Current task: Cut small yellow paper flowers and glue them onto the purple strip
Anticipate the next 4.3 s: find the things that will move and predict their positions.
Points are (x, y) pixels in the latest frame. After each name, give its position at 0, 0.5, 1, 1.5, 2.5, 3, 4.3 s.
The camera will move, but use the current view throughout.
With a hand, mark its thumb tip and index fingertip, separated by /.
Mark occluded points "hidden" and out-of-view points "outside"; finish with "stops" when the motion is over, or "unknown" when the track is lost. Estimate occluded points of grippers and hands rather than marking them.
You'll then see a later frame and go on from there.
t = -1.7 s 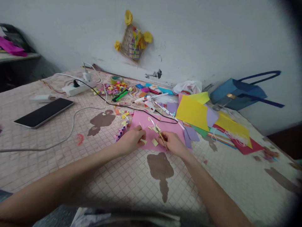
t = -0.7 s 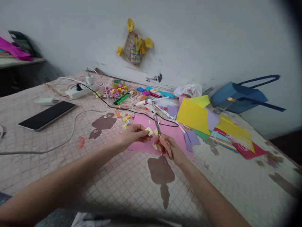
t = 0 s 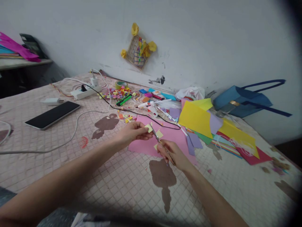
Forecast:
gold-handled scissors: (159, 141) (160, 142) (160, 141) (160, 142) (164, 136) stops
small pale yellow paper piece: (149, 128) (149, 129) (149, 129) (149, 129) (153, 137) stops
left hand: (150, 129)/(147, 132) (150, 130)/(146, 132) (150, 129)/(146, 132) (149, 130)/(146, 131) (155, 138)/(150, 139) (157, 138)/(154, 141) (155, 137)/(151, 139)
right hand: (158, 145)/(162, 154) (156, 147)/(160, 153) (157, 148)/(162, 154) (157, 145)/(163, 154) (156, 143)/(157, 143) (159, 142)/(161, 145) (156, 144)/(156, 143)

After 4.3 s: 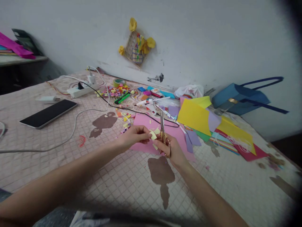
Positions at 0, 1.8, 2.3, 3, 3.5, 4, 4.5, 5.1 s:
gold-handled scissors: (163, 134) (167, 135) (167, 135) (167, 135) (167, 135) (167, 133) (164, 131) (169, 128)
small pale yellow paper piece: (153, 135) (151, 138) (150, 138) (149, 133) (148, 131) (148, 133) (152, 139) (153, 137)
left hand: (153, 135)/(149, 137) (153, 138)/(148, 138) (153, 138)/(149, 138) (150, 134)/(147, 135) (147, 130)/(146, 131) (150, 132)/(146, 134) (154, 135)/(150, 139) (155, 138)/(150, 141)

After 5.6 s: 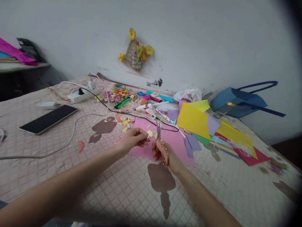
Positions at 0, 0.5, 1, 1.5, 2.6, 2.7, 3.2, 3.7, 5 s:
gold-handled scissors: (159, 141) (151, 145) (150, 145) (151, 145) (151, 145) (151, 145) (151, 145) (151, 145) (155, 144)
right hand: (156, 140)/(153, 150) (149, 146)/(150, 158) (149, 146)/(150, 157) (149, 146)/(151, 156) (149, 146)/(152, 156) (149, 146)/(152, 156) (149, 146)/(152, 156) (149, 146)/(153, 156) (153, 145)/(155, 156)

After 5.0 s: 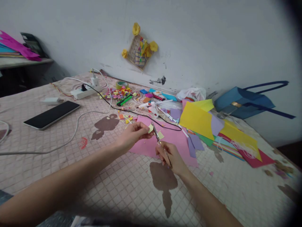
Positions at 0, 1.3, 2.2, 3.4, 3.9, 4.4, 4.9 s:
gold-handled scissors: (159, 143) (164, 138) (163, 138) (157, 144) (156, 144) (156, 143) (157, 140)
small pale yellow paper piece: (151, 129) (153, 134) (152, 138) (149, 129) stops
left hand: (151, 129)/(147, 131) (154, 134)/(150, 136) (154, 135)/(151, 138) (150, 128)/(146, 130) stops
right hand: (156, 144)/(158, 155) (156, 142)/(157, 148) (156, 144)/(156, 148) (153, 145)/(154, 155) stops

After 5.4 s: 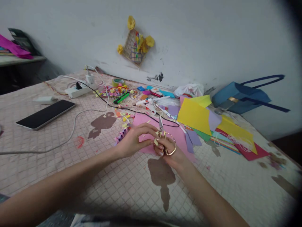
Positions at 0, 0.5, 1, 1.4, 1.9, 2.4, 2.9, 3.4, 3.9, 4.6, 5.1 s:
gold-handled scissors: (162, 132) (163, 134) (156, 139) stops
small pale yellow paper piece: (156, 142) (151, 143) (146, 126) stops
left hand: (155, 141)/(159, 138) (154, 141)/(151, 144) (147, 125)/(144, 128) stops
right hand: (156, 138)/(160, 142) (154, 138)/(157, 143) (153, 140)/(152, 150) (150, 143)/(152, 152) (151, 142)/(152, 151) (150, 142)/(152, 151) (151, 142)/(153, 151) (151, 143)/(154, 152) (150, 142)/(155, 152) (153, 142)/(156, 152) (153, 143)/(158, 152)

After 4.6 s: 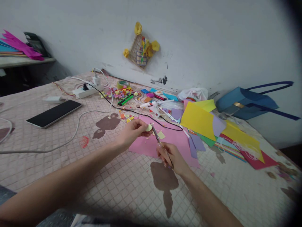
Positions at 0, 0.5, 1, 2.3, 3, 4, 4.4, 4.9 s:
gold-handled scissors: (159, 143) (160, 143) (158, 143) (168, 136) (163, 138) (160, 142) stops
small pale yellow paper piece: (149, 127) (149, 128) (148, 127) (156, 142) (153, 132) (150, 128) stops
left hand: (151, 126)/(147, 129) (151, 126)/(147, 129) (150, 126)/(147, 129) (157, 141)/(157, 139) (154, 131)/(151, 134) (152, 128)/(148, 131) stops
right hand: (157, 145)/(160, 156) (157, 146)/(162, 156) (155, 145)/(157, 156) (160, 142)/(160, 144) (161, 140)/(158, 150) (156, 146)/(159, 155) stops

